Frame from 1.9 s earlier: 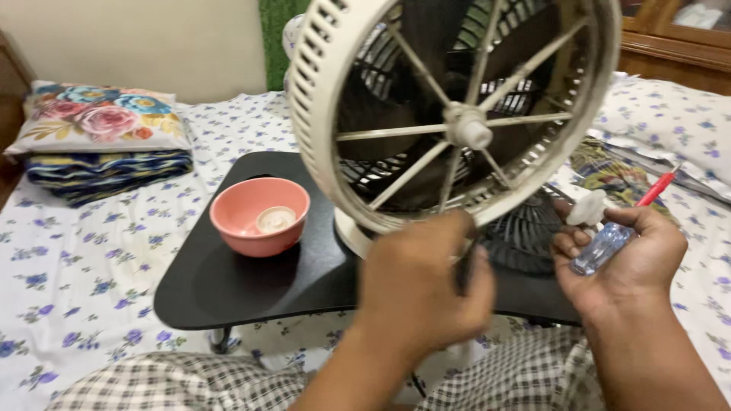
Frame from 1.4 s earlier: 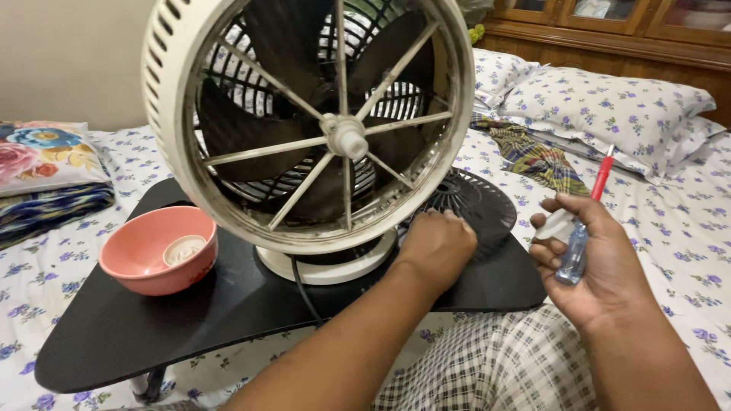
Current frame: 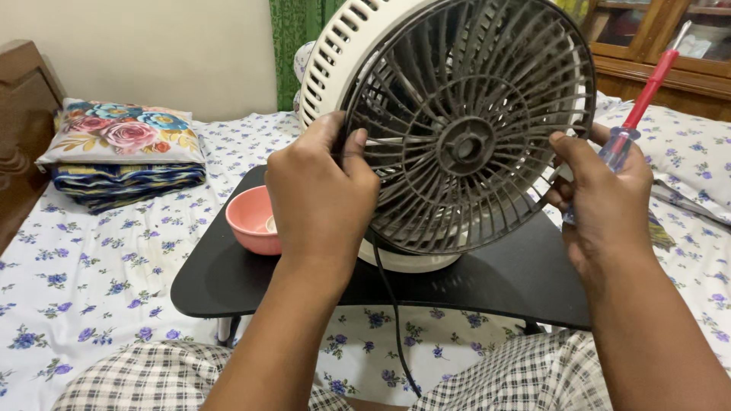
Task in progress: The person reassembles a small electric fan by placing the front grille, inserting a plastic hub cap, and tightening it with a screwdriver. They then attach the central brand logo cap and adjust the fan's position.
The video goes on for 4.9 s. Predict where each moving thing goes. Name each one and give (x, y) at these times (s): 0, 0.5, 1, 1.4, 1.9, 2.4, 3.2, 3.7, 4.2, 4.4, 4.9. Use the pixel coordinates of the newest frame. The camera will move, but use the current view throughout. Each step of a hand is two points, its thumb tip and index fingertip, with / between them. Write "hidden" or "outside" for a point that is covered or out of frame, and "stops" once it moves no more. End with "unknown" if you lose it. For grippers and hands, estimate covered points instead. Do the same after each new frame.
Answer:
white electric table fan: (417, 120) (417, 120) (424, 122) (422, 121) (438, 125) stops
round black fan grille: (466, 137) (458, 132) (467, 134) (463, 133) (465, 135) (553, 150) (591, 304) (548, 157) (473, 139) (479, 142) (469, 136)
red screwdriver with clear handle: (628, 126) (599, 115) (603, 121) (578, 111) (625, 124) (672, 216) (713, 272) outside (629, 165) (621, 167) (618, 156)
white plastic hub cap: hidden (552, 151) (552, 157) (533, 152) hidden hidden (688, 316) hidden hidden hidden hidden
left hand: (354, 135)/(342, 116) (351, 122)/(295, 84) (392, 129)/(296, 60) (391, 130)/(301, 62) (400, 137)/(295, 59) (425, 185)/(436, 144) (557, 375)/(592, 404) (364, 233)/(389, 82) (419, 211)/(354, 72) (420, 209)/(365, 81) (416, 200)/(369, 88)
right hand: (555, 137)/(570, 123) (514, 136)/(565, 126) (513, 140)/(583, 133) (491, 150)/(577, 122) (538, 129)/(590, 122) (655, 165)/(646, 164) (680, 280)/(639, 281) (688, 175)/(690, 185) (571, 157)/(579, 171) (565, 158)/(573, 171) (561, 150)/(571, 157)

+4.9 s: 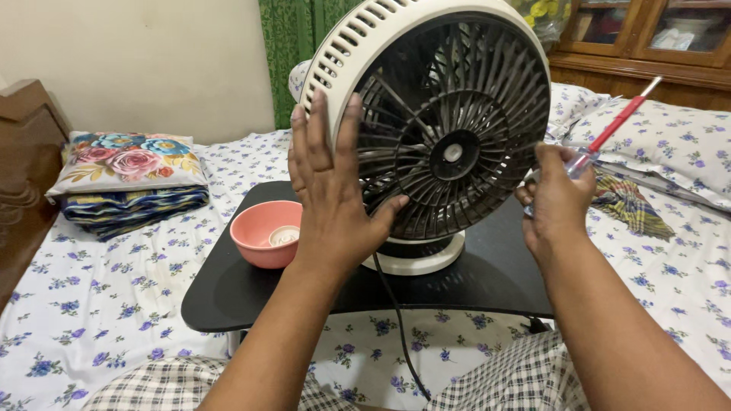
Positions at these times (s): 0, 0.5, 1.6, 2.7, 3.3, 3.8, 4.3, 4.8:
white electric table fan: (420, 128) (421, 126) (398, 123) (404, 120) stops
round black fan grille: (451, 139) (447, 135) (439, 129) (441, 123) stops
red screwdriver with clear handle: (594, 148) (560, 113) (536, 118) (520, 116) (502, 135) (513, 117) (521, 107) (514, 105)
white plastic hub cap: hidden hidden (502, 149) (463, 145) (454, 142) (459, 136) (462, 132) (464, 132)
left hand: (405, 203)/(352, 102) (403, 192)/(308, 89) (396, 144)/(277, 52) (410, 136)/(286, 57) (409, 138)/(289, 62) (411, 138)/(290, 64) (419, 140)/(299, 68) (414, 136)/(302, 69)
right hand: (541, 146)/(551, 152) (495, 126)/(538, 118) (479, 123)/(517, 124) (447, 144)/(486, 132) (446, 158)/(469, 145) (450, 148)/(474, 139) (453, 140)/(471, 137) (453, 137)/(475, 144)

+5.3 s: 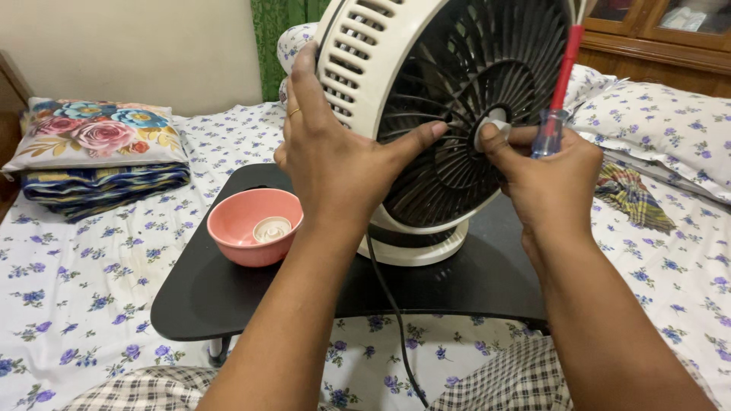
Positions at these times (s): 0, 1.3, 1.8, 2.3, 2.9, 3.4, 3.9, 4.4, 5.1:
round black fan grille: (480, 114) (482, 113) (484, 111) (496, 111) (501, 107) (492, 114) (664, 168) (472, 289) (405, 266)
red screwdriver with clear handle: (560, 97) (618, 132) (581, 127) (596, 134) (564, 100) (607, 132) (649, 89) (701, 35) (549, 91)
white plastic hub cap: (493, 128) (535, 141) (511, 142) (522, 147) (507, 137) (533, 140) (562, 117) (596, 90) (487, 126)
left hand: (437, 132)/(304, 42) (442, 135)/(306, 43) (457, 129)/(314, 20) (457, 137)/(440, 64) (467, 125)/(444, 54) (470, 123)/(440, 71) (582, 214)/(586, 205) (423, 314)/(381, 285) (360, 280)/(315, 258)
right hand: (481, 130)/(496, 142) (525, 149)/(555, 140) (500, 151)/(526, 137) (510, 156)/(539, 138) (478, 149)/(520, 125) (515, 151)/(552, 127) (649, 136)/(710, 127) (594, 119)/(613, 62) (472, 137)/(506, 107)

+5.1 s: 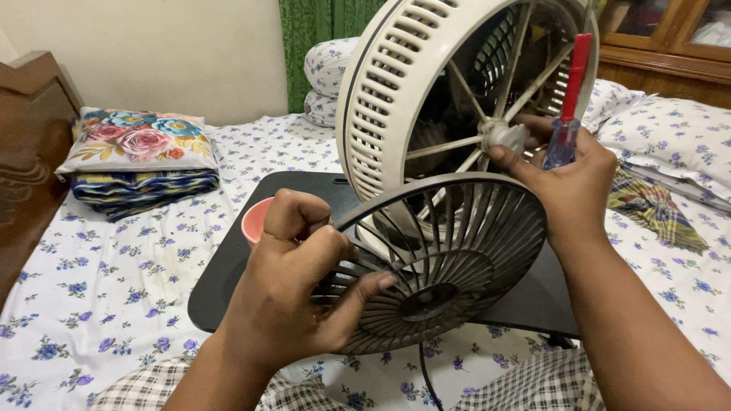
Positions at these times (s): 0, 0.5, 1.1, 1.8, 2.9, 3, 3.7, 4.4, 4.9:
white electric table fan: (459, 120) (459, 120) (459, 120) (459, 120) (459, 120) (459, 120) (459, 120) (463, 129) (468, 133)
round black fan grille: (428, 272) (481, 221) (519, 135) (518, 147) (541, 151) (543, 136) (530, 136) (517, 135) (519, 136)
red screwdriver with clear handle: (570, 108) (674, 157) (630, 126) (641, 139) (728, 174) outside (591, 147) (584, 122) (575, 124)
white plastic hub cap: (508, 140) hidden hidden hidden (687, 144) (667, 145) (537, 155) (527, 150) (526, 144)
left hand: (386, 284)/(344, 261) (437, 231)/(393, 217) (508, 126)/(474, 111) (495, 122)/(459, 61) (461, 102)/(434, 77) (478, 78)/(454, 57) (460, 85)/(454, 50) (470, 107)/(349, 35) (455, 90)/(337, 21)
right hand: (493, 151)/(526, 123) (631, 160)/(593, 157) (566, 147)/(579, 118) (576, 159)/(589, 137) (658, 168)/(684, 166) (642, 173)/(660, 160) (529, 171)/(536, 152) (523, 146)/(540, 143) (499, 138)/(533, 135)

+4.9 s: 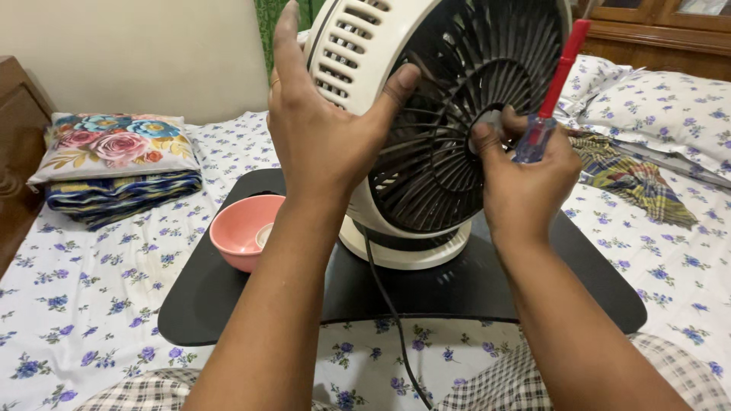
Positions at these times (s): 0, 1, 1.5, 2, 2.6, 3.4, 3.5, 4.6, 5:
white electric table fan: (432, 116) (426, 117) (409, 119) (410, 129) stops
round black fan grille: (477, 116) (470, 122) (424, 121) (427, 128) (427, 128) (427, 128) (427, 128) (427, 128) (433, 124)
red screwdriver with clear handle: (549, 103) (584, 140) (583, 157) (559, 175) (528, 190) (557, 169) (538, 171) (533, 134) (519, 127)
white plastic hub cap: (489, 126) (426, 143) stops
small white screw retainer: hidden hidden hidden hidden (469, 211) (423, 175) (430, 173) (440, 145) (436, 143)
left hand: (416, 70)/(285, 1) (399, 112)/(289, 55) (314, 85)/(289, 36) (262, 184)/(250, 176) (270, 226)/(260, 197) (448, 194)/(421, 155) (450, 187)/(422, 146) (423, 165)/(372, 100) (418, 139)/(303, 18)
right hand: (472, 121)/(508, 117) (578, 128)/(553, 136) (555, 153)/(542, 173) (507, 183)/(496, 189) (512, 168)/(478, 157) (495, 180)/(483, 163) (478, 183)/(470, 173) (447, 156)/(462, 150) (444, 150)/(456, 143)

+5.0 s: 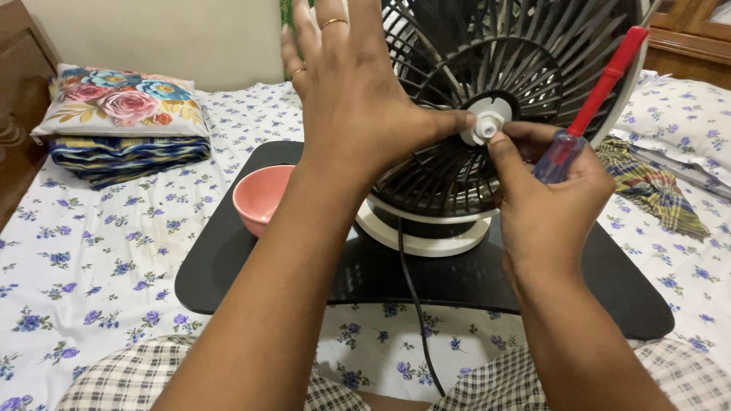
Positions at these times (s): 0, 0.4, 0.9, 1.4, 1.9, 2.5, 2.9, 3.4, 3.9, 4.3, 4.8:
round black fan grille: (491, 103) (493, 104) (495, 103) (498, 103) (497, 100) (494, 103) (496, 103) (496, 100) (502, 100) (504, 96) (494, 95)
red screwdriver with clear handle: (585, 114) (581, 115) (558, 160) (549, 214) (537, 209) (534, 210) (543, 225) (535, 223) (548, 225) (555, 194) (557, 191)
left hand: (465, 120)/outside (467, 121)/outside (466, 120)/outside (465, 123)/outside (469, 128)/outside (469, 136)/outside (471, 131)/outside (473, 129)/outside (479, 126)/outside (480, 119)/outside (485, 63)/outside
right hand: (494, 134)/(508, 127) (497, 131)/(509, 129) (552, 189)/(565, 171) (567, 253)/(574, 247) (558, 243)/(561, 248) (552, 245)/(557, 246) (571, 220)/(542, 230) (560, 229)/(533, 236) (581, 216)/(551, 240) (577, 230)/(594, 233) (591, 217)/(586, 229)

